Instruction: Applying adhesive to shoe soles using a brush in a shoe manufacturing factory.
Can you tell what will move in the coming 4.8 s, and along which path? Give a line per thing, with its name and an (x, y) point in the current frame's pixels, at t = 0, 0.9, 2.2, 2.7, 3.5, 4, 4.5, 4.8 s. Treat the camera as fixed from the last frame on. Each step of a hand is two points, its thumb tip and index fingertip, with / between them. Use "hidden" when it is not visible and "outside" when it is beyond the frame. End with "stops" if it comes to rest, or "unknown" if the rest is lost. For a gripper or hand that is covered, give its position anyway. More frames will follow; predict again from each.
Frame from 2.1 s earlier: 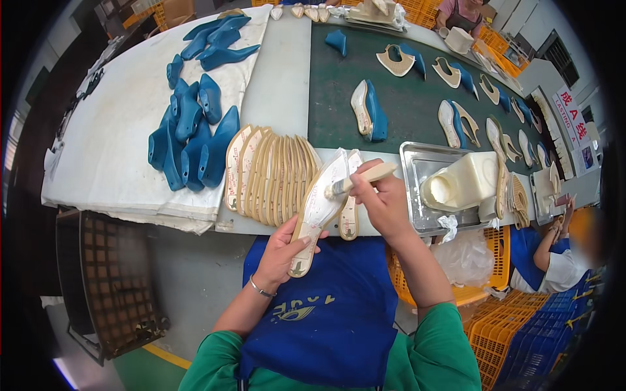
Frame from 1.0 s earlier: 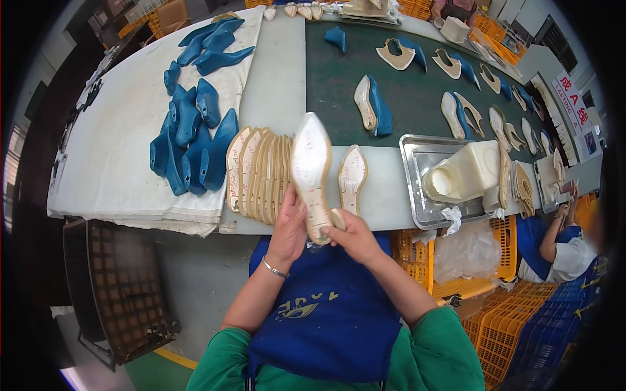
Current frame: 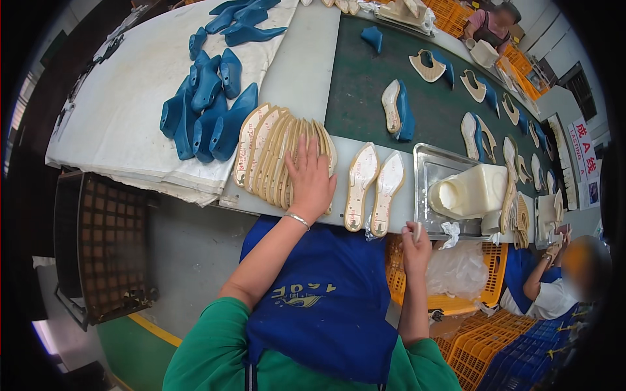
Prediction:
wooden-handled glue brush: (417, 232) (465, 203) (360, 179) (364, 141) (350, 142) (333, 166) (322, 186) (321, 175)
white insole with tan edge: (329, 161) (315, 142) (325, 187) (321, 190) (298, 187) (286, 183) (285, 186) (281, 189)
left hand: (333, 177)/(327, 160) (309, 155)/(314, 136) (311, 213)/(322, 193) (301, 219)/(314, 196) (281, 221)/(293, 197) (276, 212)/(286, 187) (279, 206)/(284, 180) (278, 207)/(283, 180)
right hand: (404, 230)/(406, 226) (465, 200)/(462, 200) (357, 178)/(357, 173) (357, 140)/(357, 139) (343, 140)/(343, 138) (322, 170)/(322, 166) (313, 188)/(313, 182) (314, 176)/(316, 170)

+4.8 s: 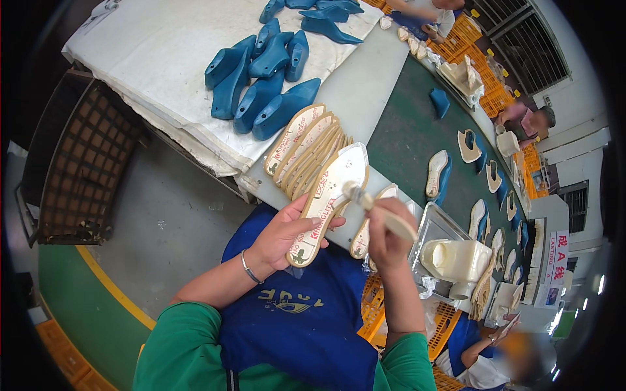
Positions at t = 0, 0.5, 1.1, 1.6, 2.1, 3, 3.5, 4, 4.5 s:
wooden-handled glue brush: (379, 209) (362, 213) (409, 151) (422, 165) (363, 215) (366, 249) (371, 258) (379, 258) (383, 256)
white insole with tan edge: (329, 202) (329, 201) (337, 205) (333, 200) (343, 169) (369, 199) (379, 210) (390, 213) (392, 216)
blue plastic shoe last: (286, 109) (286, 109) (286, 109) (286, 109) (286, 109) (306, 93) (370, 97) (395, 120) (388, 133)
left hand: (322, 219)/(330, 193) (324, 223)/(330, 193) (321, 232)/(331, 205) (313, 227)/(325, 203) (332, 194)/(334, 163) (279, 104)/(282, 82) (352, 106)/(353, 89) (377, 137)/(393, 126) (370, 158)/(379, 136)
right hand: (372, 207)/(377, 203) (345, 213)/(354, 207) (412, 145)/(408, 148) (419, 162)/(416, 164) (352, 213)/(343, 206) (352, 247)/(347, 241) (359, 256)/(355, 252) (369, 254)/(365, 250) (372, 254)/(368, 249)

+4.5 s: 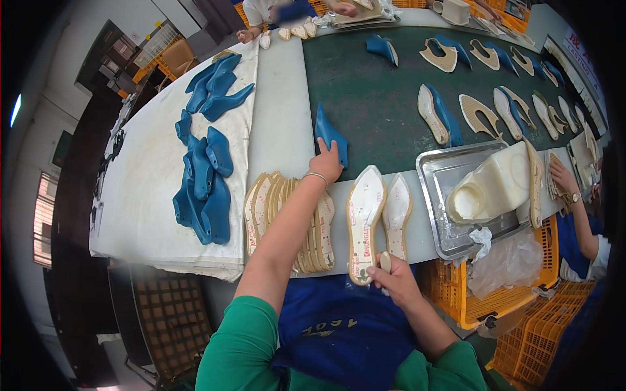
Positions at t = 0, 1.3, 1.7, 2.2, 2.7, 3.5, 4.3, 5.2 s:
wooden-handled glue brush: (385, 264) (359, 140) (475, 192) (489, 207) (487, 227) (363, 269) (393, 210) (376, 213)
white insole with tan edge: (365, 223) (317, 150) stops
white insole with tan edge: (251, 207) (257, 210) (249, 212) (238, 220) (338, 244) (342, 262) (333, 259) (328, 260)
blue plastic shoe last: (331, 136) (335, 152) stops
left hand: (340, 167)/(331, 142) (256, 227)/(250, 221) (246, 225)/(242, 221) (236, 244)/(230, 219) (325, 268)/(330, 244) (326, 283)/(336, 260) (316, 283)/(326, 260) (312, 283)/(321, 261)
right hand: (369, 271)/(366, 267) (349, 146)/(355, 151) (474, 188)/(469, 187) (484, 203)/(483, 203) (493, 222)/(487, 222) (353, 269)/(353, 266) (388, 210)/(388, 206) (367, 214)/(368, 211)

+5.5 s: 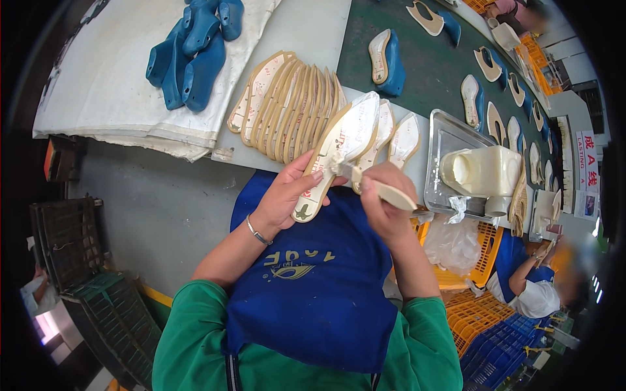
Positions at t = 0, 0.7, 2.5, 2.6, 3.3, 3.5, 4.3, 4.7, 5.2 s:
wooden-handled glue brush: (374, 185) (397, 135) (429, 110) (427, 116) (378, 193) (397, 201) (428, 205) (373, 176) (408, 196)
white insole with tan edge: (337, 154) (336, 157) (322, 149) (319, 146) (277, 32) (305, 30) (340, 39) (356, 106) (401, 139)
left hand: (321, 172)/(330, 150) (326, 176)/(332, 150) (305, 173)/(315, 148) (304, 170)/(313, 145) (270, 39)/(275, 31) (302, 30)/(305, 26) (335, 46)/(336, 37) (344, 128)/(347, 111) (349, 130)/(350, 110)
right hand: (362, 180)/(363, 176) (387, 131)/(388, 130) (426, 101)/(421, 108) (428, 105)/(421, 113) (383, 178)/(375, 190) (401, 191)/(394, 200) (434, 192)/(425, 190) (361, 175)/(361, 159) (387, 191)/(388, 177)

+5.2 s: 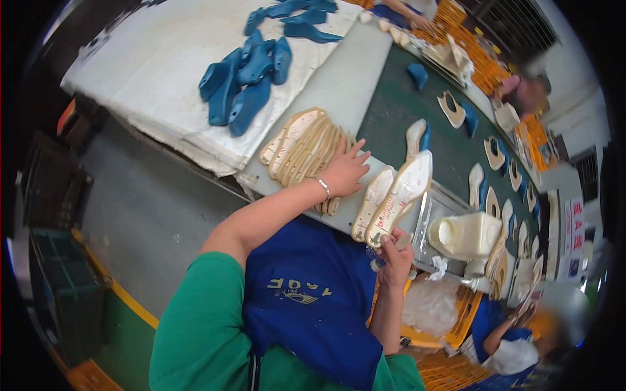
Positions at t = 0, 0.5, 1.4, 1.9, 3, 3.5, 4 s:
wooden-handled glue brush: (400, 243) (402, 237) (400, 222) (389, 208) (391, 210) (396, 218) (407, 238)
white insole with tan edge: (401, 196) (395, 189) (391, 175) (378, 163) (378, 162) (385, 169) (400, 181)
blue plastic shoe last: (256, 64) (256, 64) (275, 48) (283, 49) (337, 93) stops
blue plastic shoe last: (281, 61) (281, 61) (281, 61) (301, 59) (351, 110) stops
blue plastic shoe last: (250, 46) (250, 46) (250, 46) (250, 46) (251, 49) (292, 47) (320, 81)
stack of tan insoles: (308, 156) (290, 161) (299, 164) stops
left hand: (359, 185)/(363, 168) (341, 183)/(350, 164) (276, 62)/(265, 52) (307, 65)/(300, 55) (286, 51)/(272, 34) (309, 63)/(308, 56) (310, 93)/(312, 74)
right hand: (383, 237)/(385, 227) (385, 231)/(387, 221) (382, 216)/(386, 208) (372, 204)/(375, 197) (373, 205)/(376, 196) (378, 212)/(381, 205) (390, 229)/(394, 219)

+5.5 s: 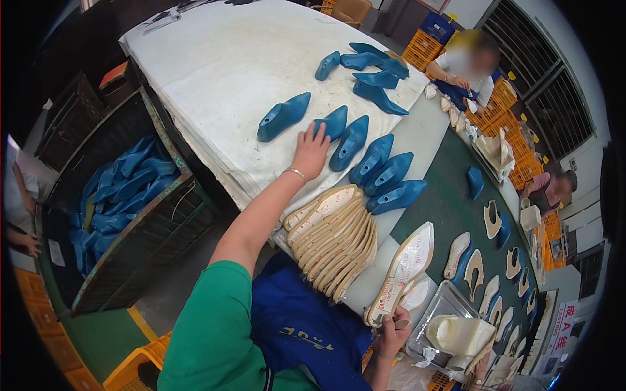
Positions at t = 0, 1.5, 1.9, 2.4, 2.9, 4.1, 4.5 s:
wooden-handled glue brush: (400, 324) (407, 337) (408, 336) (410, 338) (408, 337) (398, 334) (405, 340)
white insole with tan edge: (402, 273) (421, 287) (421, 288) (423, 288) (420, 288) (404, 292) (414, 295)
left hand: (320, 151)/(330, 135) (306, 162)/(298, 143) (305, 163)/(300, 149) unknown
right hand: (387, 315)/(392, 306) (397, 327)/(402, 318) (399, 326)/(402, 317) (400, 327)/(404, 318) (398, 328)/(403, 318) (389, 325)/(391, 316) (398, 329)/(400, 321)

